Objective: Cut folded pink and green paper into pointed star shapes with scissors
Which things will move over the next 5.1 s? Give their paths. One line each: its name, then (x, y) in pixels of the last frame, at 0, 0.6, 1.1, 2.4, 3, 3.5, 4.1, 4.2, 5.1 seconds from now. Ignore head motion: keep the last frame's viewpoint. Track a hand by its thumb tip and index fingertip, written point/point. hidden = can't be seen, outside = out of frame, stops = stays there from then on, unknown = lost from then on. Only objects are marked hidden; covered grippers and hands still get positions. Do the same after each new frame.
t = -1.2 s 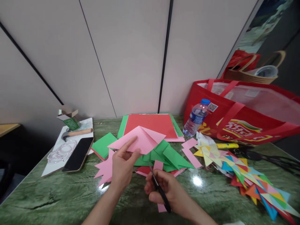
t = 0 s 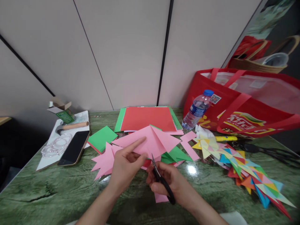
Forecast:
folded pink paper sheet: (147, 142) (147, 142) (147, 142) (150, 144) (149, 144) (149, 144) (148, 144) (148, 144) (153, 148)
left hand: (147, 154)/(144, 138) (148, 155)/(145, 138) (148, 155)/(144, 138) (150, 157)/(147, 140) (150, 156)/(147, 140) (150, 157)/(148, 141) (144, 150)/(142, 138) (145, 152)/(143, 139) (149, 158)/(149, 142)
right hand: (149, 195)/(150, 176) (150, 197)/(151, 175) (147, 193)/(149, 175) (146, 191)/(149, 172) (146, 185)/(151, 176) (147, 182)/(151, 177) (146, 181)/(150, 176) (146, 185)/(150, 174) (147, 188)/(148, 172)

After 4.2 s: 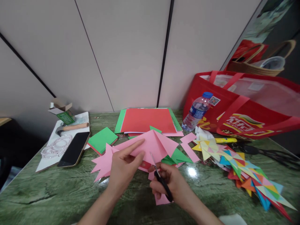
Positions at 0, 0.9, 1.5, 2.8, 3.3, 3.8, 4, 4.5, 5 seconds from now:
small black-handled scissors: (160, 178) (161, 178) (162, 178) hidden hidden hidden (156, 174) (153, 169) (156, 172)
folded pink paper sheet: (148, 145) (153, 149) (153, 150) (140, 145) (139, 144) (137, 143) (140, 144) (141, 146) (148, 148)
left hand: (146, 153)/(143, 140) (149, 159)/(150, 144) (149, 159)/(150, 144) (137, 146)/(138, 138) (136, 146)/(137, 137) (136, 145)/(136, 136) (135, 144)/(135, 135) (139, 145)/(139, 136) (144, 150)/(144, 140)

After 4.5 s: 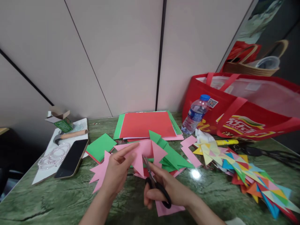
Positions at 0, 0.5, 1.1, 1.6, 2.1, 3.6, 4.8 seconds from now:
small black-handled scissors: (153, 179) (156, 182) (160, 186) (159, 184) (159, 184) (160, 186) (160, 181)
folded pink paper sheet: (140, 154) (147, 157) (148, 160) stops
left hand: (138, 154)/(138, 144) (143, 159)/(143, 148) (147, 164)/(149, 152) (147, 164)/(149, 152) (147, 164)/(149, 152) (148, 166)/(152, 163) (148, 166)/(152, 164)
right hand: (147, 199)/(139, 162) (142, 192)/(140, 166) (143, 188)/(142, 173) (142, 189)/(145, 178) (141, 186)/(147, 179) (141, 187)/(145, 174) (142, 187)/(148, 179)

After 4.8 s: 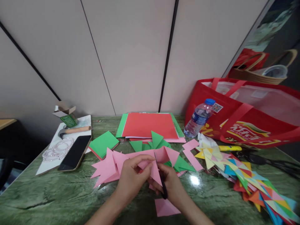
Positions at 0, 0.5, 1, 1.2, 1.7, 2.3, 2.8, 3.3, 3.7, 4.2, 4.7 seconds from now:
small black-handled scissors: (162, 180) (162, 180) (161, 173) (177, 163) (169, 162) (169, 163) (170, 162) (162, 169) (154, 184) (156, 182) (156, 182)
folded pink paper sheet: (151, 161) (150, 161) (144, 162) (123, 160) (117, 163) stops
folded pink paper piece: hidden hidden (163, 155) (163, 155) (156, 162) (152, 166) (156, 165) (137, 141) (139, 142) (144, 145) (145, 146)
left hand: (151, 164)/(154, 163) (152, 166)/(157, 164) (144, 162)/(149, 155) (126, 160)/(132, 152) (148, 162)/(150, 154) (149, 163)/(149, 163) (153, 161)/(155, 147) (140, 149)/(138, 138) (144, 152)/(136, 138) (148, 155)/(140, 141) (148, 156)/(142, 142)
right hand: (144, 184)/(150, 177) (143, 183)/(148, 176) (149, 172)/(153, 173) (165, 155)/(168, 154) (161, 158)/(166, 151) (158, 159)/(164, 152) (158, 160)/(163, 152) (151, 169)/(154, 162) (141, 197)/(143, 180) (143, 194)/(144, 177) (144, 193)/(144, 178)

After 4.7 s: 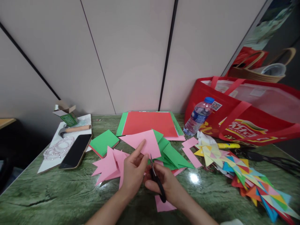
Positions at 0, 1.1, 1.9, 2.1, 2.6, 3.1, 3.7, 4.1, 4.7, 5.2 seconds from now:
folded pink paper piece: (146, 143) (145, 144) (145, 144) (144, 143) (146, 145) (148, 146) (147, 146) (147, 146) (147, 145) (151, 150)
left hand: (149, 153)/(142, 140) (149, 154)/(142, 140) (148, 153)/(142, 140) (145, 151)/(141, 139) (145, 152)/(140, 138) (147, 155)/(142, 139) (147, 155)/(143, 140) (146, 153)/(144, 140) (146, 153)/(143, 141) (151, 159)/(149, 145)
right hand: (144, 189)/(144, 175) (142, 184)/(147, 176) (142, 179)/(147, 178) (143, 177)/(148, 178) (142, 182)/(147, 173) (144, 181)/(149, 173) (143, 181)/(148, 174) (144, 178)/(148, 175) (145, 176)/(148, 175) (142, 180)/(153, 176)

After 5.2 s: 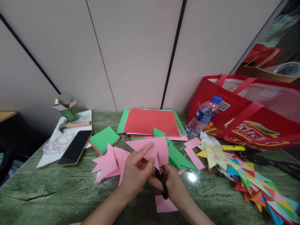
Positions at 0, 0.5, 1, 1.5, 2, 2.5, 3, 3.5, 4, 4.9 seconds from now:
folded pink paper piece: (154, 150) (153, 150) (154, 150) (144, 146) (143, 149) (147, 153) (153, 157) (153, 158) (153, 158) (155, 160)
left hand: (153, 159)/(151, 144) (152, 159)/(151, 144) (153, 158)/(150, 144) (141, 147)/(142, 138) (139, 147)/(141, 140) (145, 152)/(147, 143) (152, 158)/(155, 148) (153, 159)/(155, 149) (152, 159)/(155, 149) (155, 161)/(160, 152)
right hand: (143, 181)/(154, 177) (145, 179)/(153, 175) (145, 176)/(154, 176) (146, 182)/(153, 171) (154, 187)/(150, 168) (147, 188)/(145, 160) (148, 181)/(148, 167) (147, 180)/(150, 170) (147, 176)/(150, 170) (147, 175)/(153, 172)

